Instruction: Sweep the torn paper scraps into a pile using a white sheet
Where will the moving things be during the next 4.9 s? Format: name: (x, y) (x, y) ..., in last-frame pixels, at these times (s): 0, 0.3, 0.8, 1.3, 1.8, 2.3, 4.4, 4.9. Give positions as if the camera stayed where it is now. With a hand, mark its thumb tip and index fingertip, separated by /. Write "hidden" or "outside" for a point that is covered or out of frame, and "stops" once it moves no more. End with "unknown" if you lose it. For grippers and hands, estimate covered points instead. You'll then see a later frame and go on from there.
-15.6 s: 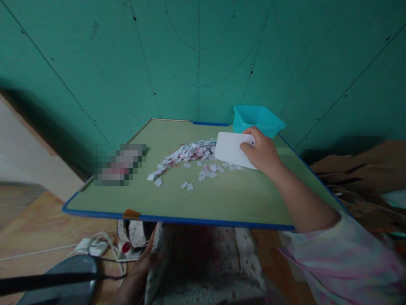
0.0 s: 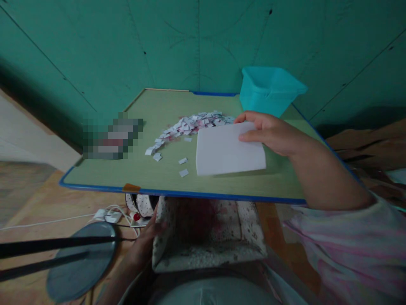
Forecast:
white glossy sheet: (230, 149) (223, 155) (217, 167) (216, 170) (215, 168) (241, 115) (231, 136) (234, 147)
left hand: (164, 217)/(166, 211) (164, 223)/(164, 216) (174, 223)/(168, 194) (174, 222)/(163, 198) (174, 220)/(173, 193) (171, 221)/(169, 198) stops
right hand: (239, 140)/(231, 126) (237, 148)/(231, 138) (233, 161)/(227, 152) (232, 165)/(227, 154) (232, 161)/(226, 150) (259, 109)/(259, 101) (245, 129)/(242, 123) (244, 131)/(240, 127)

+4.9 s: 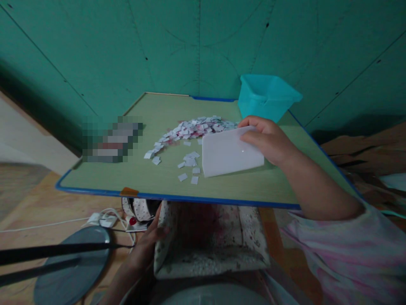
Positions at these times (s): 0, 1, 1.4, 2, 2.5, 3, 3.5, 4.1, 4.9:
white glossy sheet: (232, 152) (228, 144) (223, 144) (227, 141) (227, 140) (220, 141) (225, 148) (217, 146) (229, 144)
right hand: (242, 137)/(239, 132) (240, 136)/(237, 131) (235, 139)/(232, 132) (241, 135)/(237, 130) (239, 134)/(237, 129) (234, 136)/(230, 129) (239, 139)/(236, 134) (232, 141)/(227, 136) (241, 134)/(238, 131)

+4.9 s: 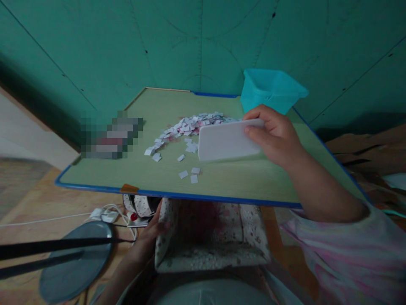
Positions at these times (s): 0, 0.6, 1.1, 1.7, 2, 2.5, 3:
white glossy sheet: (231, 141) (228, 156) (227, 152) (227, 140) (221, 145) (226, 146) (229, 140)
right hand: (244, 131)/(241, 128) (239, 139)/(235, 137) (239, 139)/(235, 137) (241, 135)/(234, 131) (236, 139)/(231, 132) (240, 137)/(237, 133) (242, 131)/(238, 127)

